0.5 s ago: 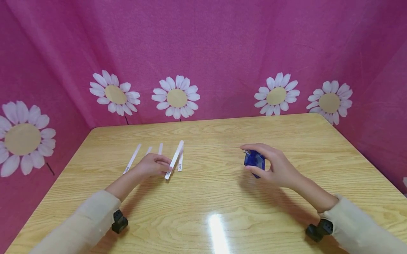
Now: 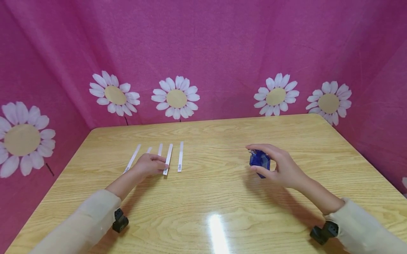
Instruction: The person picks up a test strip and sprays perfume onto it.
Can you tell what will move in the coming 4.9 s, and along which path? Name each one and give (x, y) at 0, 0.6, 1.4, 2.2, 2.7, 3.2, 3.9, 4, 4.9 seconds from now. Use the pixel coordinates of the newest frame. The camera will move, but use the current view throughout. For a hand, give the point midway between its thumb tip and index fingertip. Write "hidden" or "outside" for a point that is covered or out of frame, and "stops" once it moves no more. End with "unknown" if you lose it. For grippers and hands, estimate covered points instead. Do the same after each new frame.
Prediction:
white paper test strip: (169, 159) (170, 150) stops
white paper test strip: (181, 157) (181, 157) (180, 155) (189, 157) (191, 158) (191, 159) (194, 162) (194, 162) (196, 165)
left hand: (172, 163) (172, 158) (186, 164) (186, 165) (189, 167) (189, 168) (193, 167) (193, 167) (195, 169)

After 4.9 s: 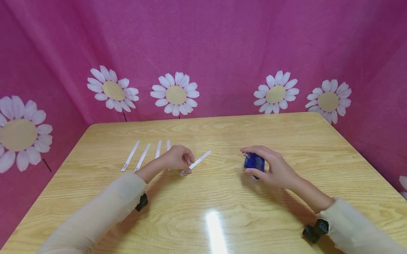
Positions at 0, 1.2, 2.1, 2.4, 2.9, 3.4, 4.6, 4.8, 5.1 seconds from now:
white paper test strip: (196, 162) (198, 163) (198, 162) (196, 162) (198, 161) (196, 161) (187, 153) (183, 151) (180, 152)
blue perfume bottle: (254, 164) (257, 166) (253, 165) (250, 164) (243, 157) (238, 158) (256, 158) (256, 156) (256, 155)
left hand: (195, 166) (194, 168) (196, 168) (196, 168) (197, 167) (196, 167) (189, 157) (186, 154) (183, 155)
right hand: (245, 159) (247, 162) (243, 161) (240, 160) (233, 153) (227, 154) (247, 154) (249, 150) (250, 148)

